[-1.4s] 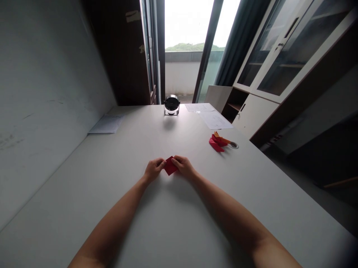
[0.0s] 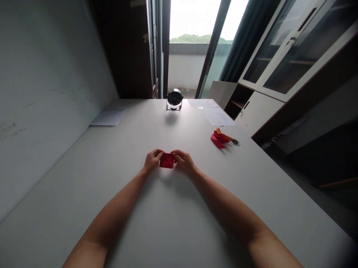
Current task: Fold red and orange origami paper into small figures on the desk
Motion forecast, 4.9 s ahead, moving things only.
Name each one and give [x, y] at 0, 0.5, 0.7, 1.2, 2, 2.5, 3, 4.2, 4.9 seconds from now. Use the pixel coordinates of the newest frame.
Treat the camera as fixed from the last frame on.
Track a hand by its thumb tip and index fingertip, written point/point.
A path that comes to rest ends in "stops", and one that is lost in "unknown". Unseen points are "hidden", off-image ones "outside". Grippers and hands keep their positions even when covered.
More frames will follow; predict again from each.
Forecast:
red origami paper: [167, 160] [167, 161] [168, 161] [171, 160] [172, 161] [174, 165] stops
left hand: [164, 153]/[165, 154] [164, 153]/[164, 153] [166, 155]/[163, 154] [169, 159]/[168, 156] [168, 156]/[168, 156] [168, 158]/[168, 158] [169, 159]/[169, 158] [168, 157]/[167, 159] [170, 160]/[170, 162]
right hand: [175, 155]/[172, 156] [171, 161]/[170, 160] [171, 159]/[170, 160] [173, 156]/[174, 158] [173, 156]/[172, 156] [172, 159]/[171, 158] [173, 158]/[172, 156] [174, 155]/[175, 159] [175, 154]/[178, 160]

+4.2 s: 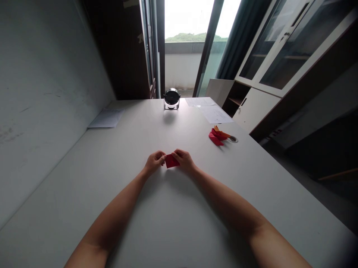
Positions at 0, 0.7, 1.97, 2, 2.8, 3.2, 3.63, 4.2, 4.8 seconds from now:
red origami paper: [172, 161] [173, 162] [172, 154] [173, 154] [169, 150] [168, 149] [170, 151] [168, 152] [167, 151]
left hand: [167, 156]/[166, 158] [169, 159]/[168, 161] [167, 157]/[167, 158] [167, 157]/[167, 158] [165, 154]/[164, 155] [165, 154]/[165, 156] [166, 156]/[166, 158] [165, 155]/[166, 153] [164, 157]/[165, 151]

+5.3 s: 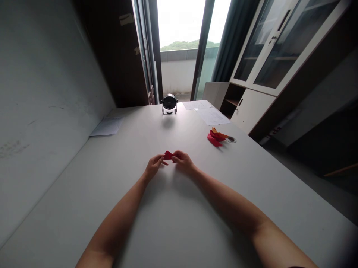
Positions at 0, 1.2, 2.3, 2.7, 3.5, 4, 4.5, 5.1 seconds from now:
right hand: [172, 157]/[173, 158] [170, 160]/[169, 164] [173, 156]/[174, 160] [173, 157]/[173, 160] [170, 160]/[172, 164] stops

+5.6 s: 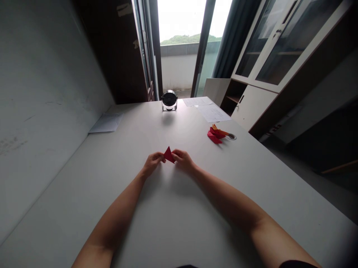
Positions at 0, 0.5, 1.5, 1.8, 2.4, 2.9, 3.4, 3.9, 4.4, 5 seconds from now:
left hand: [165, 156]/[167, 157] [170, 160]/[167, 153] [167, 157]/[165, 151] [167, 157]/[167, 155] [167, 156]/[166, 158] [166, 156]/[167, 157] [167, 157]/[167, 158] [165, 156]/[166, 157] [160, 152]/[160, 153] [158, 151]/[157, 151]
right hand: [172, 156]/[171, 157] [173, 154]/[174, 155] [170, 157]/[169, 154] [169, 159]/[168, 160] [167, 162]/[171, 165] [170, 156]/[172, 162] [170, 157]/[170, 157] stops

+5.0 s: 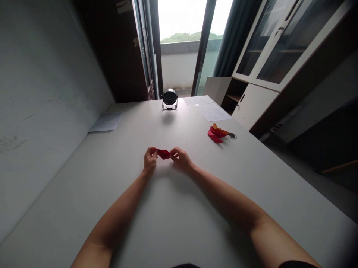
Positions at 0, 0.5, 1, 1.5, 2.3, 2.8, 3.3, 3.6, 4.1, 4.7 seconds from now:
red origami paper: [163, 154] [164, 154] [165, 155] [167, 155] [167, 158] [166, 155] [166, 153] [166, 153] [179, 139] [209, 135]
left hand: [158, 150]/[157, 150] [155, 149]/[153, 150] [158, 151]/[157, 150] [164, 156]/[167, 153] [165, 157]/[166, 158] [162, 154]/[163, 153] [162, 154]/[162, 153] [162, 154]/[163, 153] [159, 152]/[160, 149] [161, 155]/[163, 153]
right hand: [172, 156]/[171, 156] [174, 155]/[174, 155] [170, 157]/[170, 158] [172, 155]/[170, 156] [170, 158]/[169, 158] [172, 155]/[172, 157] [172, 156]/[171, 156] [173, 155]/[171, 154] [186, 143]/[186, 145] [210, 140]/[211, 141]

